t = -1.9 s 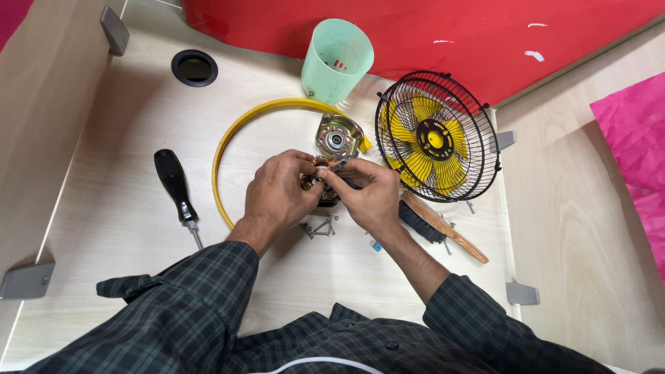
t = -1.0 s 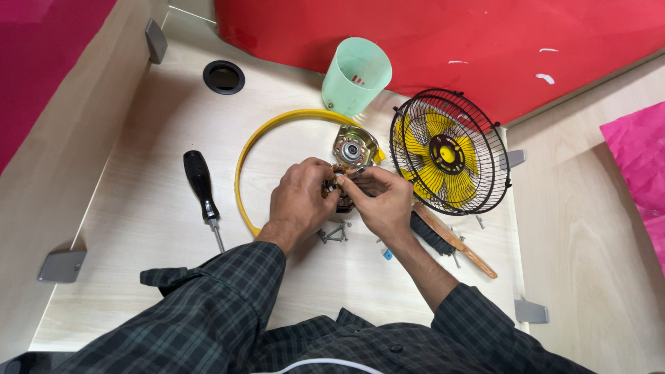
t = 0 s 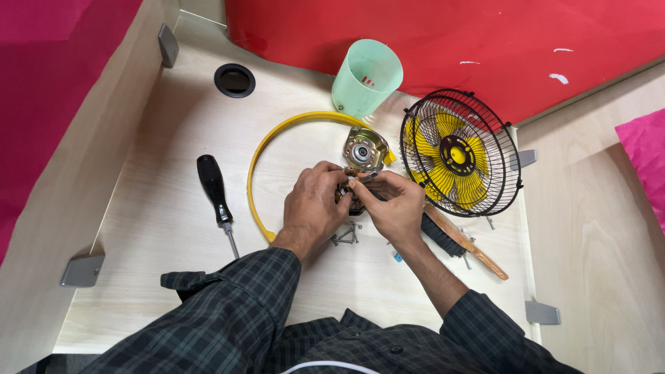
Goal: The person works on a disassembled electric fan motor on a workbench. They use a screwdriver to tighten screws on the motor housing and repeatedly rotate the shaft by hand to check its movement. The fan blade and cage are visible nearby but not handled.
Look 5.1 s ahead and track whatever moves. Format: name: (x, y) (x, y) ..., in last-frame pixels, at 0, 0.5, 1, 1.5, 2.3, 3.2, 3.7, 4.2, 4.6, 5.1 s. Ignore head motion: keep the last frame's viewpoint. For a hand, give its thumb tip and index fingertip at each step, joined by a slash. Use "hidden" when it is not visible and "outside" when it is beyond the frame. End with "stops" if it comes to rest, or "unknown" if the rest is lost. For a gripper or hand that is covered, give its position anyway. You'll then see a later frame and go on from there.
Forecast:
silver rotor with steel shaft: (350, 186) (350, 181) (352, 183) (352, 186) (358, 184) (359, 183) (357, 183) (369, 184) stops
motor stator with copper windings: (349, 195) (350, 192) (349, 192) (350, 188) (352, 187) (358, 187) (356, 187) (357, 186) (357, 187) (363, 207)
perforated metal motor end cover: (364, 150) (364, 150) (364, 150) (364, 150) (364, 150) (364, 150) (364, 150) (390, 133) (422, 135) (374, 168)
left hand: (348, 199)/(344, 184) (349, 196)/(346, 182) (350, 196)/(348, 184) (356, 212)/(344, 176) (358, 219)/(317, 175) (350, 223)/(340, 166) (350, 224)/(336, 168) (349, 222)/(336, 168) (333, 196)/(334, 162) (370, 148)/(369, 172)
right hand: (355, 185)/(357, 177) (354, 184)/(358, 177) (354, 185)/(358, 177) (359, 193)/(362, 178) (364, 180)/(366, 167) (375, 176)/(365, 161) (371, 175)/(365, 161) (417, 129)/(417, 117) (456, 127)/(441, 114) (397, 150)/(385, 142)

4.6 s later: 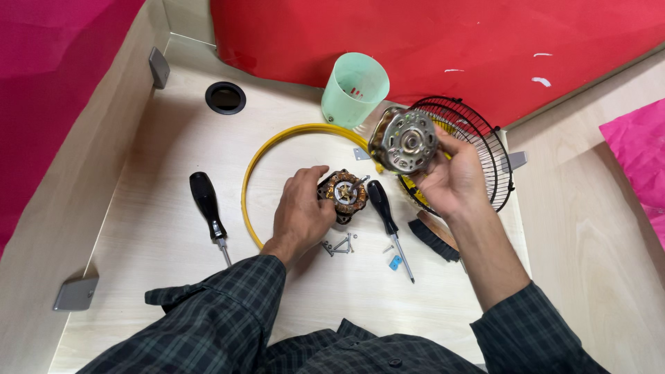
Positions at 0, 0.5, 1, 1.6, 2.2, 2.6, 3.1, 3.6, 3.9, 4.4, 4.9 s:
motor stator with copper windings: (344, 194) (347, 211) stops
perforated metal motor end cover: (405, 141) (362, 176) (369, 181) (366, 185) (361, 187) (355, 192) (353, 190) (351, 193) stops
left hand: (324, 205)/(323, 172) (355, 157)/(357, 179) (361, 164)/(366, 184) (366, 176)/(366, 188) (360, 184)/(354, 181) (350, 192)/(336, 172) (354, 185)/(331, 167) (337, 184)/(328, 185) (336, 184)/(324, 184) (334, 188)/(317, 200) (312, 182)/(320, 195)
right hand: (436, 132)/(422, 120) (383, 157)/(372, 151) (386, 169)/(377, 161) (386, 175)/(377, 166) (378, 178)/(373, 169) (373, 188)/(368, 175) (370, 185)/(365, 181) (369, 186)/(363, 181) (366, 189)/(361, 183) (364, 190)/(358, 183) (342, 229)/(354, 164)

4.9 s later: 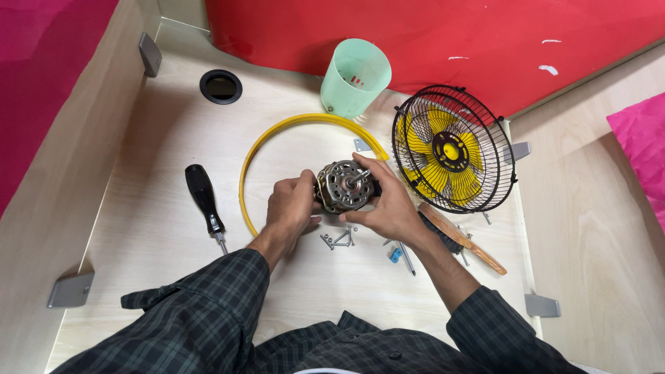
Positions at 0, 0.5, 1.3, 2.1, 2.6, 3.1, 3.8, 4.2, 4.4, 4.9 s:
left hand: (308, 174)/(316, 186) (318, 183)/(321, 193) (318, 187)/(321, 182) (318, 186)/(322, 190) (318, 180)/(319, 199) (318, 192)/(317, 183) (332, 212)/(314, 164) (342, 226)/(329, 161) (345, 225)/(345, 145) (341, 227)/(337, 162)
right hand: (339, 221)/(351, 154) (328, 212)/(363, 177) (333, 216)/(359, 171) (346, 221)/(354, 172) (340, 219)/(352, 176) (350, 219)/(363, 166) (345, 217)/(371, 178) (358, 216)/(365, 171) (359, 219)/(363, 170) (373, 194)/(366, 174)

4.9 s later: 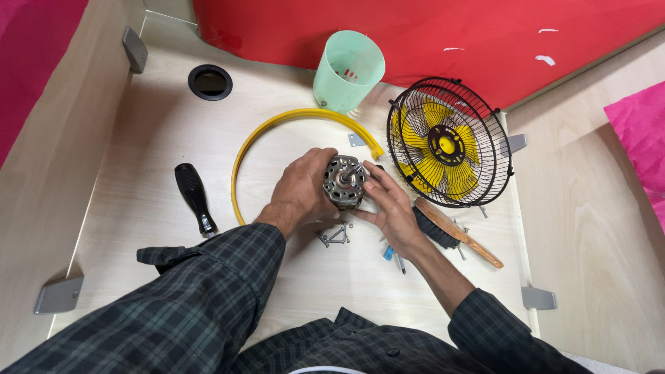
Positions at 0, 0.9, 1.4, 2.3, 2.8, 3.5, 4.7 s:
left hand: (339, 219)/(335, 154) (339, 217)/(331, 155) (340, 217)/(329, 155) (314, 178)/(316, 164) (313, 178)/(320, 156) (311, 174)/(315, 164) (301, 168)/(305, 159)
right hand: (370, 186)/(363, 166) (370, 176)/(359, 171) (371, 175)/(363, 173) (368, 176)/(360, 169) (369, 174)/(360, 167) (368, 174)/(360, 168) (358, 208)/(354, 205)

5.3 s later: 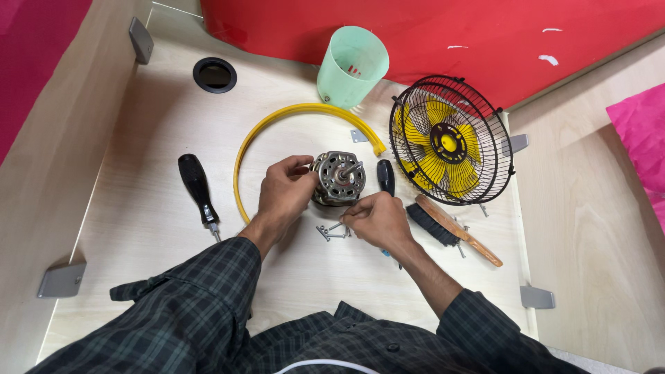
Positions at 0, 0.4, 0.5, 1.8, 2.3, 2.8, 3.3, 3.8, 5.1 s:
silver rotor with steel shaft: (345, 172) (345, 173) (343, 172) (344, 172) (344, 171) (341, 170) (342, 171) (340, 168) (308, 176)
motor stator with copper windings: (334, 191) (332, 188) (333, 188) (337, 190) (338, 190) (337, 191) (337, 191) (335, 187) (354, 167)
long silver screw: (336, 226) (341, 223) (340, 223) (359, 196) (354, 200) (353, 199) (350, 201) (348, 198) (338, 193)
left hand: (313, 178)/(309, 163) (332, 206)/(308, 146) (335, 211)/(307, 147) (347, 214)/(330, 146) (348, 215)/(330, 146) (338, 216)/(328, 147) (341, 217)/(329, 147) (346, 209)/(326, 150) (332, 203)/(308, 152)
right hand: (344, 221)/(349, 220) (349, 222)/(354, 220) (349, 223)/(355, 219) (368, 195)/(367, 192) (362, 200)/(367, 192) (371, 189)/(356, 196) (361, 197)/(352, 197) (361, 193)/(361, 194) (344, 191)/(367, 158)

